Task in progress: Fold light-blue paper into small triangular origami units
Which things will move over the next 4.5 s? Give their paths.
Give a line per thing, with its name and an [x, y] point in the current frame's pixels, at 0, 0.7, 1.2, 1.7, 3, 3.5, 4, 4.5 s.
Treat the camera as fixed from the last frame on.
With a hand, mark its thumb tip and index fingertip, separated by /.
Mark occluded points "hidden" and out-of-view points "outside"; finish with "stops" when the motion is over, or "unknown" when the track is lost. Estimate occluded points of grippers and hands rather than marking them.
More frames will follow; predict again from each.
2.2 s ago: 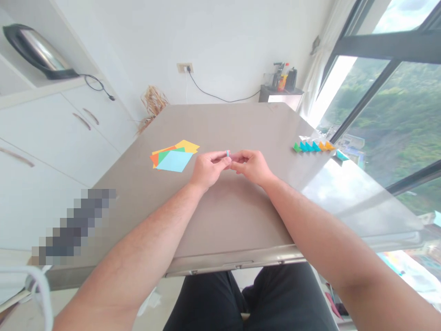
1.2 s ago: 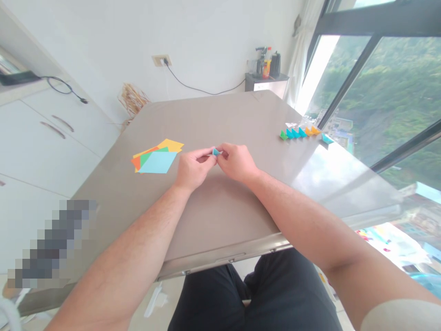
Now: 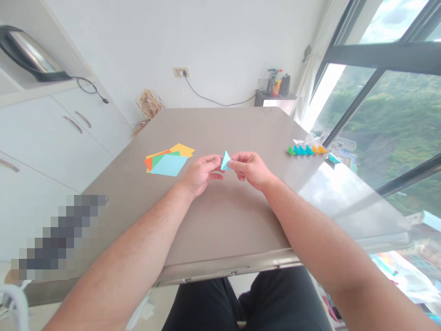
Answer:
small folded light-blue origami paper: [225, 162] [226, 167] [225, 170] [224, 173] [223, 162] [222, 166] stops
left hand: [224, 159]/[226, 163] [224, 166]/[222, 171] [223, 166]/[219, 176] [224, 167]/[218, 177] [224, 161]/[218, 157] [225, 160]/[223, 158] [222, 158]/[220, 157] [222, 159]/[218, 160]
right hand: [228, 163]/[229, 166] [230, 168]/[234, 172] [229, 169]/[233, 174] [226, 172]/[234, 177] [220, 162]/[231, 159] [219, 164]/[226, 159] [220, 167]/[224, 169] [220, 171]/[225, 175]

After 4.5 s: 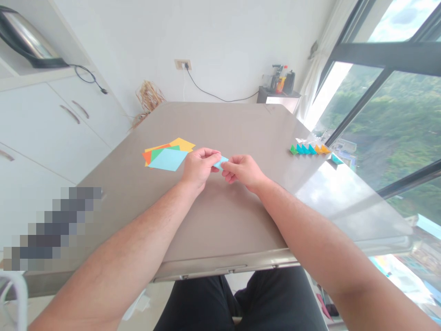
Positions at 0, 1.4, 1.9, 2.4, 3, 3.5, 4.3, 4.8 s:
small folded light-blue origami paper: [221, 163] [220, 158] [225, 152] [226, 159] stops
left hand: [223, 155]/[219, 156] [220, 151]/[216, 150] [224, 155]/[220, 160] [235, 160]/[226, 165] [228, 160]/[223, 152] [227, 158]/[225, 145] [230, 158]/[229, 151] [225, 158]/[225, 156]
right hand: [221, 167]/[226, 172] [217, 167]/[225, 175] [217, 161]/[227, 172] [227, 156]/[230, 161] [228, 159]/[229, 152] [231, 159]/[229, 154] [230, 158]/[234, 155] [233, 160]/[234, 159]

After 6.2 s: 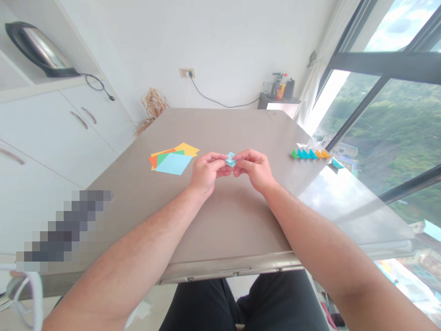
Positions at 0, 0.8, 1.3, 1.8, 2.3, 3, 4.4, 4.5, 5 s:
small folded light-blue origami paper: [231, 160] [228, 156] [227, 157] [227, 157] [230, 158] [231, 157] [231, 161] [227, 160] [185, 179]
left hand: [228, 162]/[226, 159] [231, 161]/[225, 152] [232, 162]/[227, 158] [235, 163]/[229, 159] [234, 162]/[230, 165] [233, 160]/[229, 164] [227, 162]/[226, 168] [222, 161]/[221, 168] [180, 182]/[179, 192]
right hand: [238, 164]/[235, 161] [231, 160]/[233, 163] [233, 160]/[234, 166] [231, 159]/[234, 165] [231, 159]/[235, 166] [232, 157]/[235, 165] [228, 163]/[233, 168] [224, 163]/[228, 167] [178, 186]/[187, 187]

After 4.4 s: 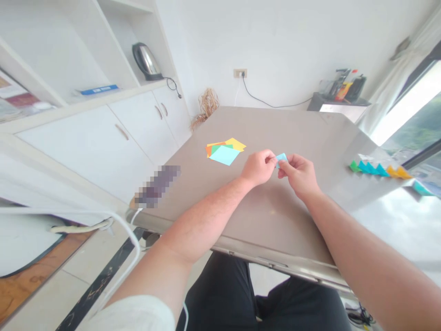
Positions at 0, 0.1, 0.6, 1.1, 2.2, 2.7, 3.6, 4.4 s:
small folded light-blue origami paper: [280, 159] [276, 158] [237, 167] [211, 170] [273, 155] [283, 160] stops
left hand: [276, 160]/[273, 165] [271, 158]/[269, 164] [233, 169]/[231, 177] [210, 171]/[202, 182] [273, 157]/[269, 160] [284, 163]/[281, 159] stops
right hand: [277, 161]/[280, 166] [273, 160]/[276, 164] [231, 172]/[237, 175] [208, 170]/[213, 172] [272, 156]/[270, 163] [282, 157]/[285, 162] [284, 163]/[283, 161] [282, 162]/[287, 162]

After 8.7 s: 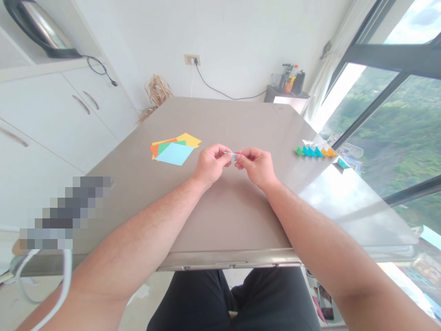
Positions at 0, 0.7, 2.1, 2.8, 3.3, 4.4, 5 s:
left hand: [234, 155]/[230, 157] [235, 153]/[231, 154] [242, 161]/[239, 152] [240, 164]/[240, 156] [236, 158]/[233, 150] [243, 159]/[241, 148] [242, 156]/[238, 149]
right hand: [235, 155]/[235, 157] [236, 155]/[236, 159] [236, 158]/[237, 156] [241, 162]/[240, 158] [241, 161]/[235, 159] [241, 156]/[244, 160] [241, 152]/[243, 158]

